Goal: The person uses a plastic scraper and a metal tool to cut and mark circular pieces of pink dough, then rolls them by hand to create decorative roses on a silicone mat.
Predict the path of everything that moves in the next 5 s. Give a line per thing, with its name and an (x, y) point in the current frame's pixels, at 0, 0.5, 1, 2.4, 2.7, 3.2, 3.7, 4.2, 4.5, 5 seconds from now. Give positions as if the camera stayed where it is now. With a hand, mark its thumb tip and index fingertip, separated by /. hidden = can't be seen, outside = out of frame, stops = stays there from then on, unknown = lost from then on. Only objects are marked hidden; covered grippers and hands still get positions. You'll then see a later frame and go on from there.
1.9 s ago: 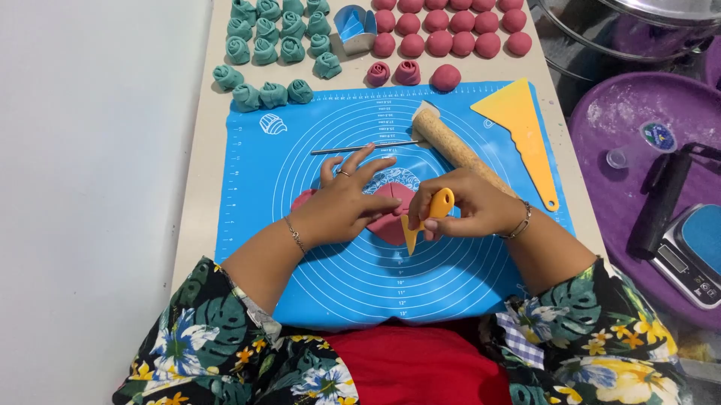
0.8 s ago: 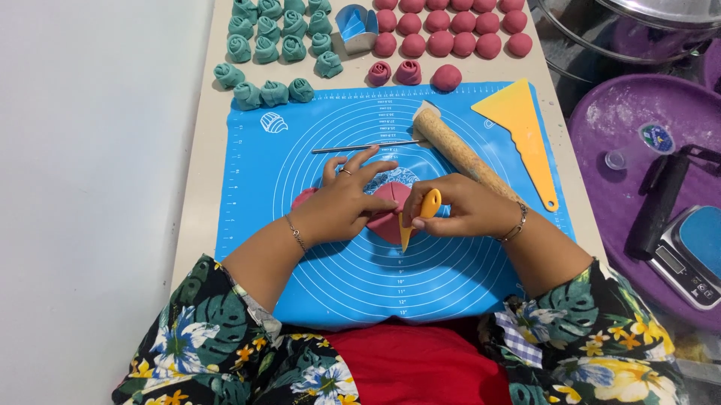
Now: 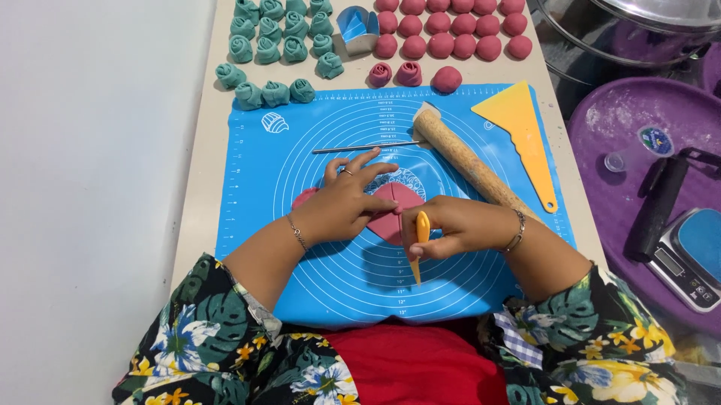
small yellow plastic scraper: (419, 243) (421, 215) (415, 221) (460, 210) (466, 235) stops
wooden rolling pin: (475, 170) (475, 170) (475, 170) (475, 170) (496, 166) (503, 161) stops
left hand: (376, 211)/(400, 209) (373, 212)/(397, 210) (373, 212)/(397, 210) (370, 197)/(378, 185) (369, 196)/(378, 183) (373, 200)/(377, 189) (376, 203)/(380, 193) (375, 203)/(381, 189) stops
right hand: (407, 253)/(411, 256) (416, 214)/(412, 214) (407, 228)/(408, 227) (431, 174)/(429, 151) (434, 179)/(429, 169) (417, 200)/(413, 190) (412, 201)/(411, 190) (414, 197)/(412, 194) (411, 197)/(410, 193) (413, 189)/(412, 187)

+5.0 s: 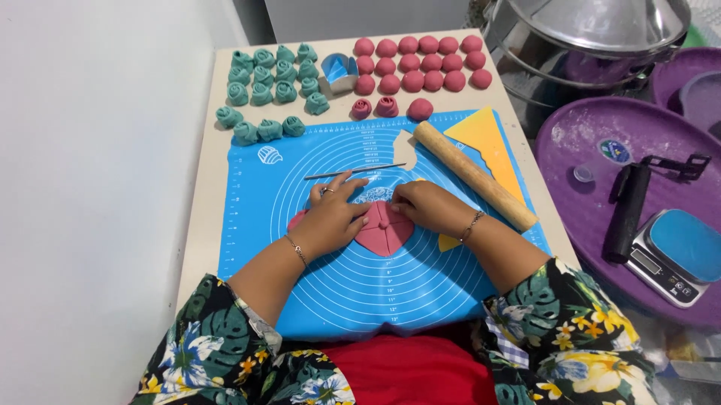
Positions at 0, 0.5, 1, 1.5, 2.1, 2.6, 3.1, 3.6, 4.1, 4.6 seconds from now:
left hand: (365, 219)/(371, 207) (363, 214)/(370, 203) (363, 218)/(362, 204) (366, 222)/(369, 209) (369, 216)/(374, 197) (366, 216)/(380, 206) (378, 227)/(376, 222) (376, 236)/(372, 226) (372, 234)/(372, 225) (374, 229)/(378, 213)
right hand: (397, 206)/(396, 205) (395, 218)/(396, 210) (400, 219)/(398, 213) (393, 213)/(392, 212) (392, 218)/(387, 213) (396, 225)/(385, 220) (390, 237)/(381, 218) (392, 227)/(383, 214) stops

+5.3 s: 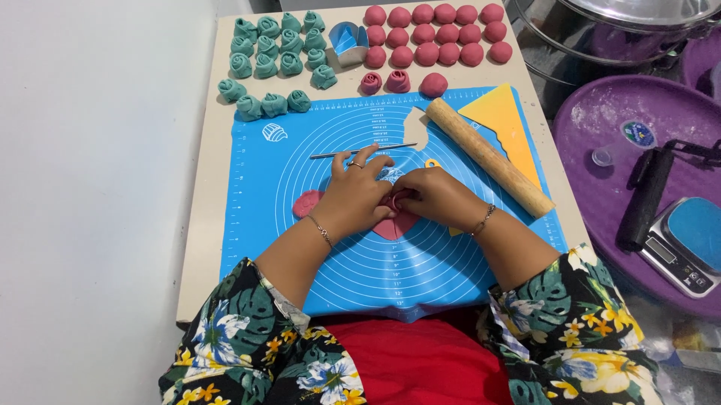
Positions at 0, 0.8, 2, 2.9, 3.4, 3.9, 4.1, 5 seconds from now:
left hand: (391, 211)/(387, 193) (391, 212)/(383, 201) (388, 206)/(383, 202) (385, 216)/(383, 202) (380, 210)/(387, 194) (381, 202)/(385, 194) (380, 204)/(384, 196) (382, 216)/(384, 212)
right hand: (401, 204)/(391, 193) (402, 204)/(396, 196) (410, 212)/(399, 207) (400, 211)/(397, 205) (396, 208)/(389, 199) stops

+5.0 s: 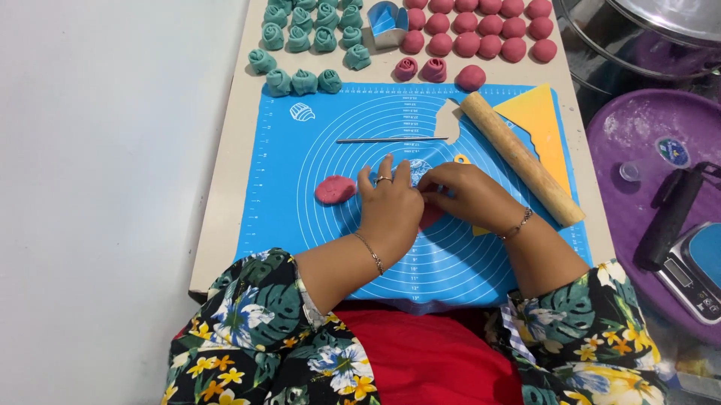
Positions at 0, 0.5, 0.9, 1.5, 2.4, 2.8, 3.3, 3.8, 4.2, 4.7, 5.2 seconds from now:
pink dough disc cut into petals: (428, 211) (430, 211) (421, 211) (416, 211) stops
left hand: (407, 206)/(410, 203) (411, 213)/(416, 209) (413, 204)/(408, 191) (405, 205)/(409, 187) (397, 197)/(406, 192) (398, 196)/(407, 193) (398, 192)/(407, 180) (401, 194)/(410, 177) (400, 190)/(410, 173) (398, 183)/(404, 167) (396, 182)/(396, 177)
right hand: (428, 200)/(417, 190) (430, 199)/(417, 190) (434, 194)/(421, 185) (428, 201)/(416, 190) (429, 200)/(415, 193) (428, 199)/(413, 192) (433, 192)/(422, 185) (429, 202)/(418, 191) (428, 199)/(417, 191) (437, 190)/(423, 182) (447, 211)/(442, 201)

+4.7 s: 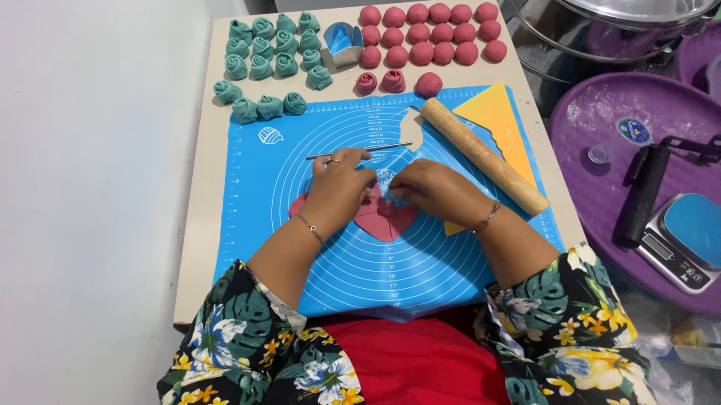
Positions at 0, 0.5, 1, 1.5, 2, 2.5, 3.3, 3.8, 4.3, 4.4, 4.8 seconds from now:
left hand: (368, 194)/(372, 178) (366, 193)/(366, 188) (366, 192)/(364, 189) (364, 192)/(363, 191) (366, 195)/(363, 191) (368, 195)/(364, 189) (366, 200)/(364, 188) (373, 196)/(376, 188) (318, 177)/(302, 177) (298, 168)/(275, 161) (297, 165)/(281, 145)
right hand: (404, 196)/(389, 190) (416, 215)/(411, 206) (413, 216)/(407, 209) (403, 206)/(397, 198) (405, 196)/(396, 189) (411, 195)/(409, 190) (400, 186)/(392, 179) (391, 196)/(378, 181) (385, 195)/(376, 189) (381, 191)/(372, 185) (384, 194)/(373, 167)

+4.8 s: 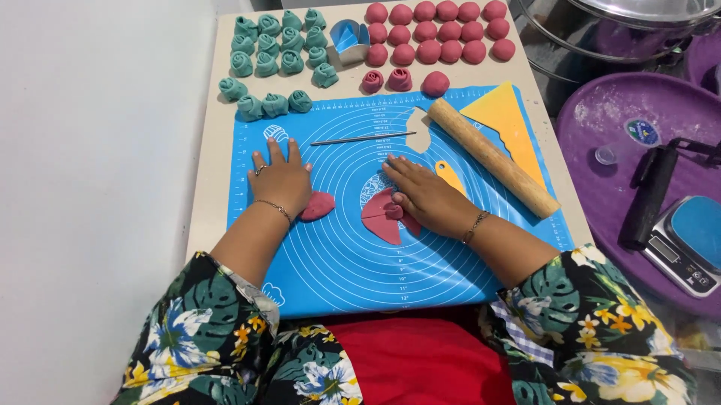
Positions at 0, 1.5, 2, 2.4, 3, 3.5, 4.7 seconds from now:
left hand: (304, 165)/(288, 144) (370, 180)/(373, 176) (373, 190)/(371, 190) (375, 199)/(368, 200) (378, 200)/(370, 201) (380, 190)/(375, 193) (377, 188)/(368, 157)
right hand: (392, 195)/(381, 167) (402, 183)/(397, 177) (393, 195)/(383, 186) (393, 196)/(383, 189) (399, 193)/(395, 190) (396, 192)/(392, 188) (413, 192)/(388, 192)

